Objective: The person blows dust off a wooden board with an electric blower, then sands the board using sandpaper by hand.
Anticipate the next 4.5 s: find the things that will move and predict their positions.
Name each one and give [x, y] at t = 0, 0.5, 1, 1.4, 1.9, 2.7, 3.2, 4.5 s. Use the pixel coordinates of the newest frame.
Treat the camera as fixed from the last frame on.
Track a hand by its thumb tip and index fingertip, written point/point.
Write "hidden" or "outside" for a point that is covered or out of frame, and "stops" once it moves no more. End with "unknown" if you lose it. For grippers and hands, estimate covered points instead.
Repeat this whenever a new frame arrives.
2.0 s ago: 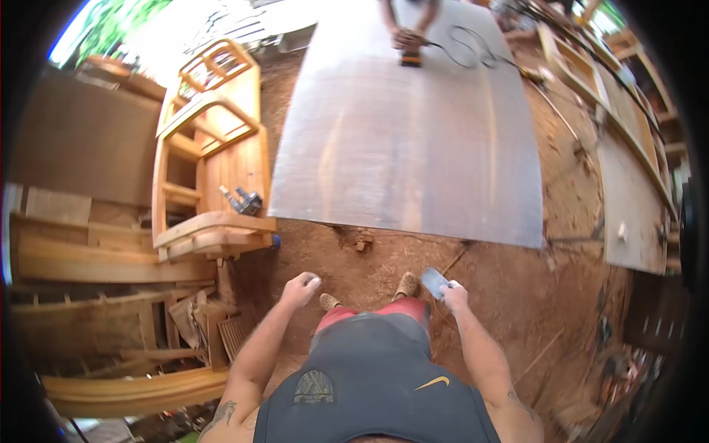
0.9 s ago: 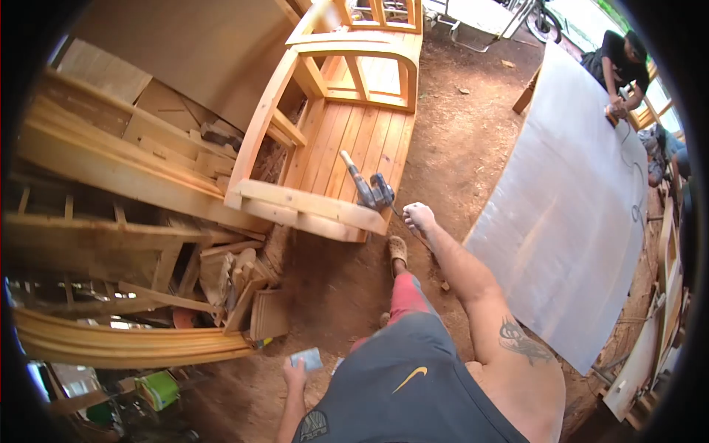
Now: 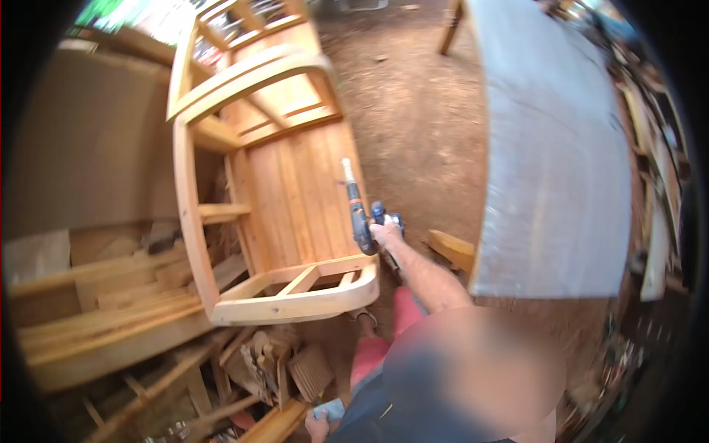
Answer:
blue electric blower: [367, 225] [451, 341] [552, 398] [558, 375] [570, 369] [546, 387] [545, 371] [592, 271]
gray-blue piece of sandpaper: [329, 411] [280, 357] [321, 379] [368, 364] [402, 340] [459, 296] hidden [383, 252]
left hand: [325, 409]/[321, 409] [277, 356]/[270, 351] [321, 376]/[311, 371] [369, 362]/[358, 357] [402, 339]/[395, 334] [459, 301]/[459, 294] [491, 313]/[493, 304] [386, 244]/[377, 237]
right hand: [370, 224]/[377, 220] [490, 341]/[471, 352] [550, 409]/[569, 401] [562, 404]/[581, 392] [576, 394]/[592, 384] [576, 372]/[568, 389] [590, 349]/[571, 370] [637, 248]/[620, 261]

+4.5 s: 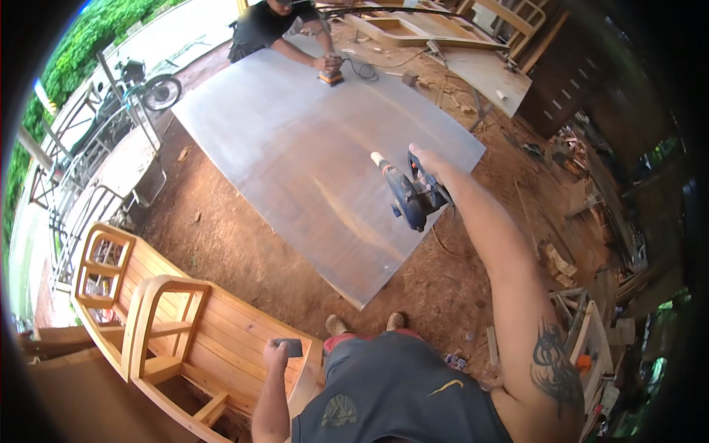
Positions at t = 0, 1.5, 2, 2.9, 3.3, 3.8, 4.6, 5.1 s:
blue electric blower: [413, 196] [432, 281] [468, 293] [487, 210] [481, 189] [489, 185] [467, 230] [403, 179]
gray-blue piece of sandpaper: [289, 348] [293, 337] [299, 343] [290, 357] [293, 352] [330, 351] [346, 354] [356, 372]
left hand: [284, 343]/[279, 344] [291, 332]/[284, 332] [298, 337]/[291, 339] [284, 352]/[278, 353] [288, 350]/[282, 354] [326, 349]/[320, 355] [343, 352]/[335, 359] [352, 373]/[347, 378]
right hand: [410, 144]/[413, 167] [438, 238]/[445, 267] [468, 255]/[475, 279] [510, 173]/[501, 191] [502, 154]/[495, 169] [500, 148]/[498, 165] [452, 199]/[468, 215] [371, 143]/[394, 158]

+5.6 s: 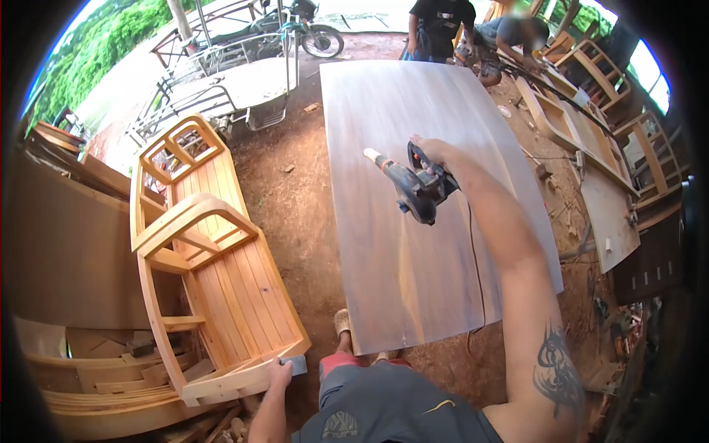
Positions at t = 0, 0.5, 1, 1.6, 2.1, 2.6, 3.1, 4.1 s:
blue electric blower: [418, 187] [401, 176] [459, 182] [480, 182] [535, 179] [543, 170] [521, 143] [455, 132]
gray-blue piece of sandpaper: [294, 365] [287, 361] [295, 354] [292, 327] [344, 359] [362, 375] [364, 393] [367, 422]
left hand: [289, 363]/[283, 363] [282, 358]/[276, 361] [290, 350]/[283, 353] [287, 327]/[281, 333] [339, 359]/[331, 364] [360, 371]/[351, 377] [363, 386]/[356, 394] [366, 423]/[361, 428]
right hand: [409, 134]/[416, 158] [391, 129]/[400, 150] [454, 136]/[460, 156] [477, 136]/[480, 156] [534, 142]/[535, 159] [547, 136]/[546, 151] [526, 111]/[524, 125] [450, 90]/[451, 106]

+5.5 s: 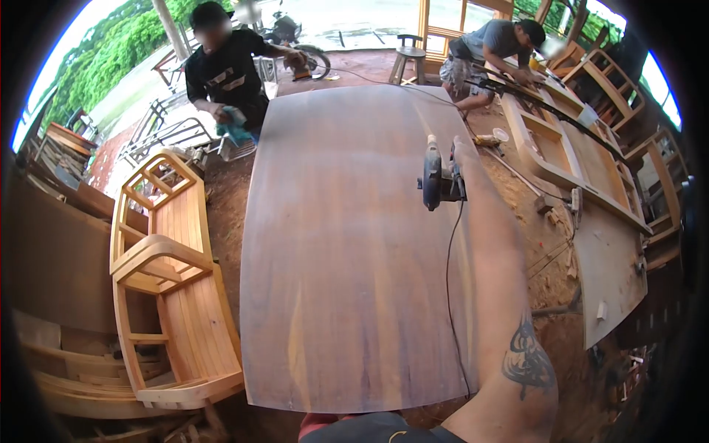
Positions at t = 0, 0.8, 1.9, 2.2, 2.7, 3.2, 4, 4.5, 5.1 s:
blue electric blower: hidden [377, 213] [423, 266] [383, 300] [450, 302] [444, 342] [384, 399] [480, 394] outside
gray-blue piece of sandpaper: hidden outside outside outside outside outside outside outside [245, 439]

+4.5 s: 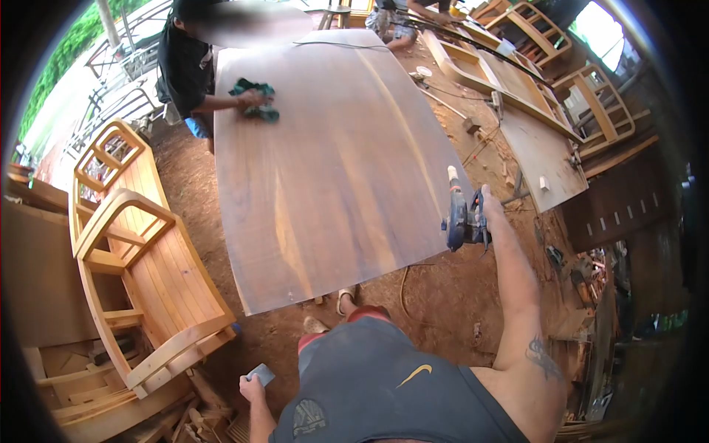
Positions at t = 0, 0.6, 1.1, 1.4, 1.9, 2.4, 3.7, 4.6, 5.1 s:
blue electric blower: [463, 218] [399, 278] [371, 318] [433, 314] [516, 298] [515, 292] [469, 302] [470, 299] [469, 292]
gray-blue piece of sandpaper: [260, 375] [252, 373] [261, 368] [284, 359] [309, 356] [318, 346] [361, 309] [347, 290] [353, 291]
left hand: [254, 376]/[250, 379] [247, 373]/[243, 377] [256, 367]/[251, 372] [280, 358]/[274, 363] [306, 355]/[298, 358] [315, 344]/[307, 346] [358, 315]/[354, 309] [339, 291]/[337, 291] [343, 295]/[341, 293]
right hand: [484, 183]/[476, 201] [413, 236]/[415, 261] [364, 284]/[384, 301] [429, 286]/[444, 302] [524, 268]/[524, 287] [531, 263]/[526, 282] [477, 290]/[480, 286] [479, 284]/[483, 282] [478, 279]/[482, 277]

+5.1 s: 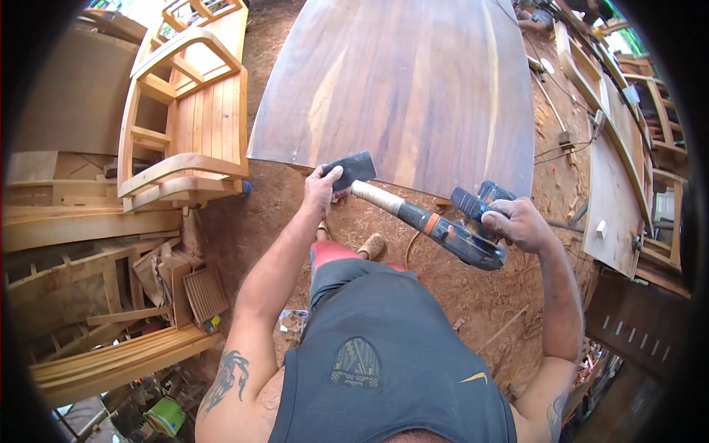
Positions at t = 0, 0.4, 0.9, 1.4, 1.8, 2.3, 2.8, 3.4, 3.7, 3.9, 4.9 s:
blue electric blower: [465, 230] [469, 232] [470, 233] [463, 205] [433, 187] [424, 194] [391, 206] [421, 196] [438, 241] [444, 235] [443, 229]
gray-blue piece of sandpaper: [351, 171] [331, 171] [340, 175] [327, 178] [451, 214] [442, 209] [412, 213] [526, 215] [523, 239] [524, 248] [488, 268]
left hand: [338, 167]/[338, 167] [329, 175]/[330, 169] [324, 188]/[337, 179] [315, 177]/[311, 168] [433, 209]/[430, 205] [409, 183]/[410, 190] [410, 187]/[410, 201] [406, 241]/[392, 230] [419, 280]/[409, 265] [428, 277]/[416, 262] [428, 268]/[418, 257]
right hand: [483, 218]/[490, 227] [487, 217]/[497, 230] [487, 219]/[493, 229] [492, 199]/[486, 196] [492, 187]/[457, 178] [439, 217]/[437, 191] [401, 235]/[399, 207] [530, 222]/[521, 214] [525, 242]/[517, 234] [525, 250]/[517, 243] [488, 279]/[495, 266]

